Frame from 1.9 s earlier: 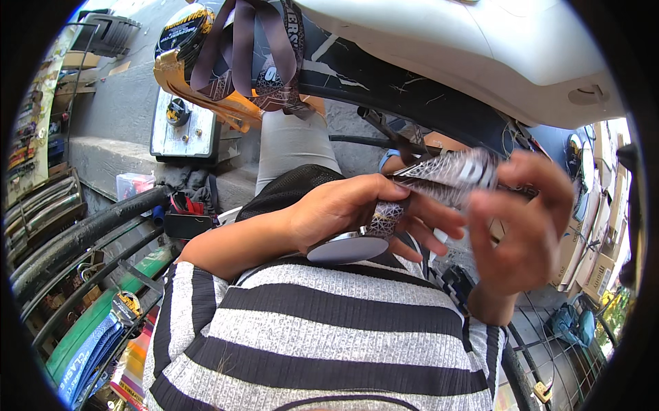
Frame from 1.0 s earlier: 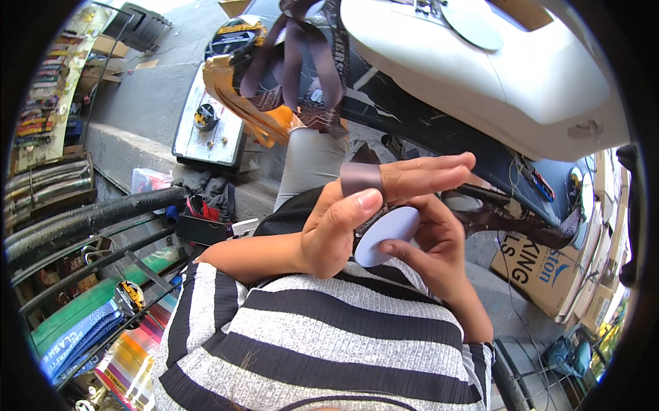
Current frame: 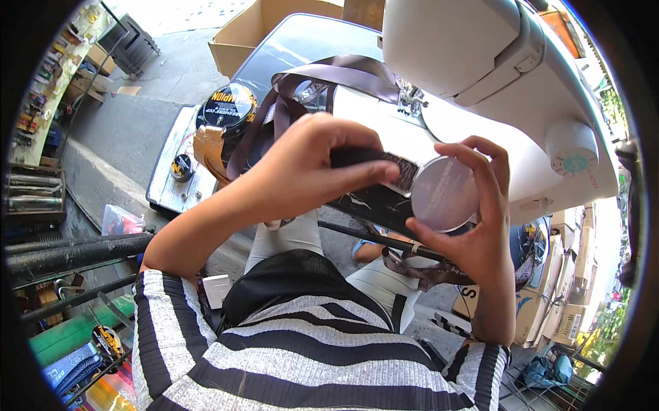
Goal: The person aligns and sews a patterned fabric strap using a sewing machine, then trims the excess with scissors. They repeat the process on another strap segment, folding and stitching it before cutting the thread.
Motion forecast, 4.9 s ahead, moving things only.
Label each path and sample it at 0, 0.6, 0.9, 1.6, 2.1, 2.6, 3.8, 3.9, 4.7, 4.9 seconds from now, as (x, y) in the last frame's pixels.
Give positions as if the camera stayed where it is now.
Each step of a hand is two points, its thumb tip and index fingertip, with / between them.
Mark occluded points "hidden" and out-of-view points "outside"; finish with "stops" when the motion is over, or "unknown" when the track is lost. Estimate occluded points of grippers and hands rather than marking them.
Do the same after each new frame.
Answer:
round medal with grey patterned strap: (444, 193) (443, 152) (442, 149) (440, 146) (441, 142) (441, 144) (442, 140) (443, 141) (444, 128) (444, 127)
left hand: (394, 178)/(371, 176) (386, 114)/(387, 96) (374, 121)/(385, 113) (387, 122)/(386, 109) (383, 124)/(386, 106) (389, 122)/(385, 106) (387, 114)/(388, 100) (388, 111)/(388, 99) (389, 101)/(387, 92) (390, 99)/(388, 90)
right hand: (419, 221)/(442, 150) (428, 171)/(420, 133) (430, 171)/(420, 132) (429, 165)/(423, 130) (429, 159)/(426, 124) (427, 162)/(425, 126) (434, 157)/(428, 120) (433, 156)/(433, 119) (430, 146)/(446, 114) (430, 144)/(446, 112)

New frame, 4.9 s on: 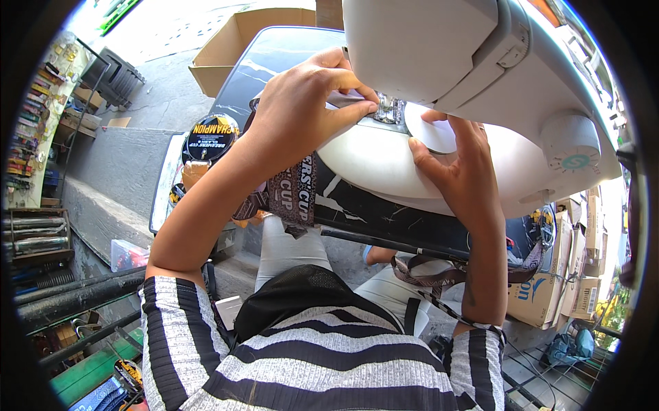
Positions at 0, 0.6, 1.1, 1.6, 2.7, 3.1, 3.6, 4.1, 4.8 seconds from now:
round medal with grey patterned strap: (430, 128) (431, 124) (433, 122) (433, 117) (407, 85) (389, 76) (364, 65) (373, 66) (367, 71)
thread snips with red and blue handles: hidden hidden hidden hidden (513, 253) (513, 253) (513, 253) (506, 254) (472, 227)
left hand: (370, 108)/(367, 97) (369, 103)/(367, 94) (373, 101)/(368, 88) (375, 99)/(361, 81) (356, 68)/(347, 50) (359, 68)/(346, 52) (360, 70)/(348, 64) (374, 83)/(376, 68) (369, 80)/(371, 72)
right hand: (418, 148)/(431, 112) (417, 140)/(428, 110) (424, 133)/(433, 108) (420, 126)/(429, 101) (400, 97)/(407, 79) (416, 87)/(409, 72) (477, 87)/(493, 71) (506, 246)/(509, 240) (477, 244)/(482, 231)

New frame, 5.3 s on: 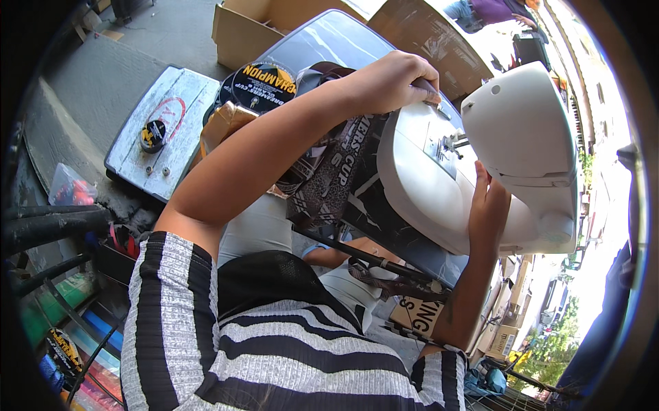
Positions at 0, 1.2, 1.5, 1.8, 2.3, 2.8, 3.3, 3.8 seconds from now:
round medal with grey patterned strap: (432, 95) (445, 109) (446, 108) (445, 109) (406, 82) (376, 43) (382, 91) (382, 91)
white Singer sewing machine: (505, 170) (505, 170) (505, 170) (505, 170) (505, 170) (505, 170) (495, 178) (511, 192)
thread snips with red and blue handles: hidden (454, 115) (455, 114) (453, 114) (475, 174) (500, 279) (495, 261) (493, 287)
left hand: (432, 102)/(435, 92) (438, 98)/(439, 87) (438, 97)/(438, 87) (436, 98)/(436, 89) (414, 67)/(409, 66) (389, 59)/(369, 60) (403, 89)/(380, 89) (467, 95)/(442, 99)
right hand: (479, 168)/(484, 164) (466, 125)/(462, 107) (463, 125)/(462, 107) (460, 128)/(461, 113) (471, 181)/(479, 169) (510, 267)/(509, 251) (499, 250)/(500, 233) (500, 288)/(503, 268)

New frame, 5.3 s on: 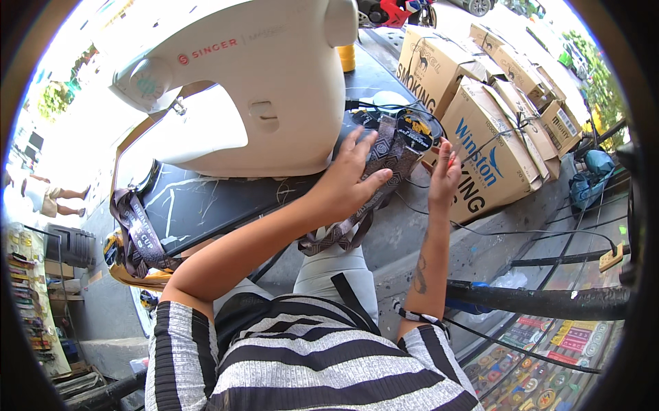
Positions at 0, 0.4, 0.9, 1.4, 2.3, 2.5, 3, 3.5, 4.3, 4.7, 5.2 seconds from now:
thread snips with red and blue handles: (451, 160) (433, 149) (419, 163) (429, 179) hidden hidden hidden (209, 283) (172, 276) hidden hidden
stack of medals with grey lanyards: (407, 132) (410, 125) (400, 134) (403, 140) (385, 209) (284, 227) (198, 254) (191, 281) (160, 278) (176, 272) (190, 261)
left hand: (383, 170)/(371, 139) (389, 125)/(367, 116) (388, 146)/(379, 123) (389, 187)/(378, 184) (349, 178)/(376, 160) (244, 215)/(269, 178) (167, 245)/(185, 219) (171, 268)/(184, 252) (141, 275)/(168, 246) (160, 267)/(182, 245) (181, 260)/(204, 248)
right hand: (446, 144)/(439, 142) (417, 134)/(434, 132) (395, 152)/(421, 130) (415, 169)/(414, 166) (411, 242)/(412, 211) (331, 243)/(335, 229) (210, 263)/(220, 236) (203, 296)/(193, 240) (176, 304)/(135, 261) (174, 290)/(146, 259) (190, 298)/(162, 248)

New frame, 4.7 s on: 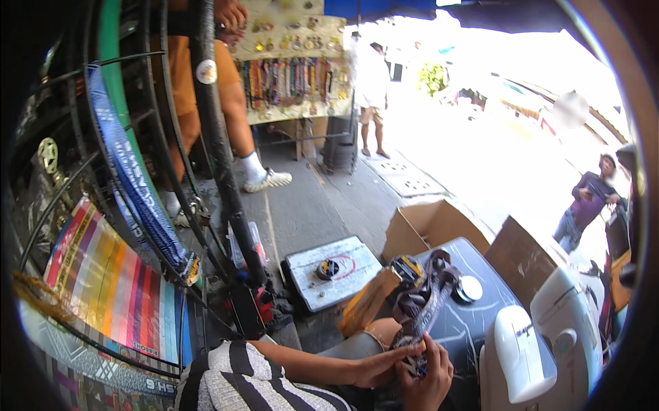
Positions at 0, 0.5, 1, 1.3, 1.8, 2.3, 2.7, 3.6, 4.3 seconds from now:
stack of medals with grey lanyards: (414, 362) (417, 366) (427, 385) (440, 384) (428, 390) (429, 396) (431, 397) (426, 399) (435, 389)
left hand: (415, 344)/(428, 355) (407, 347)/(413, 362) (426, 363)/(430, 355) (405, 408)/(443, 364) (408, 410)/(444, 375) outside/(447, 374) (402, 408)/(446, 377) (408, 398)/(432, 386) (407, 398)/(430, 382)
right hand: (400, 364)/(429, 338) (398, 382)/(437, 351) (398, 391)/(434, 365) (410, 395)/(453, 361) (400, 398)/(444, 369) (397, 401)/(448, 379) (397, 404)/(449, 386) (395, 403)/(435, 384) (410, 393)/(459, 365)

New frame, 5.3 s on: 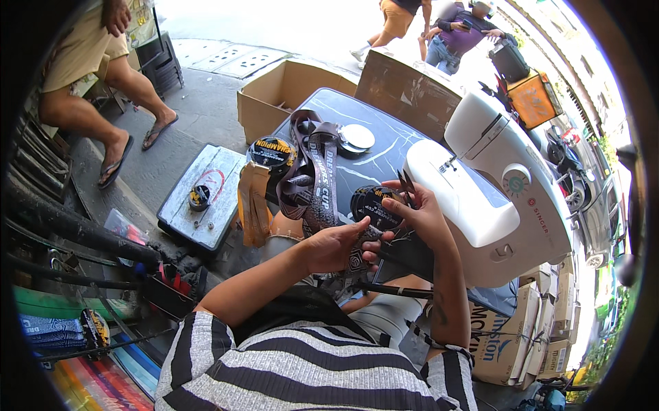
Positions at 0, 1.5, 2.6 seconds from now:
round medal with grey patterned strap: (355, 137) (375, 118) (363, 122)
thread snips with red and blue handles: (407, 189) (445, 200) (395, 117)
left hand: (368, 222)/(392, 238) (366, 115)/(363, 114) (346, 160)/(346, 151)
right hand: (386, 204)/(385, 186) (424, 198)/(431, 178) (378, 124)/(375, 120)

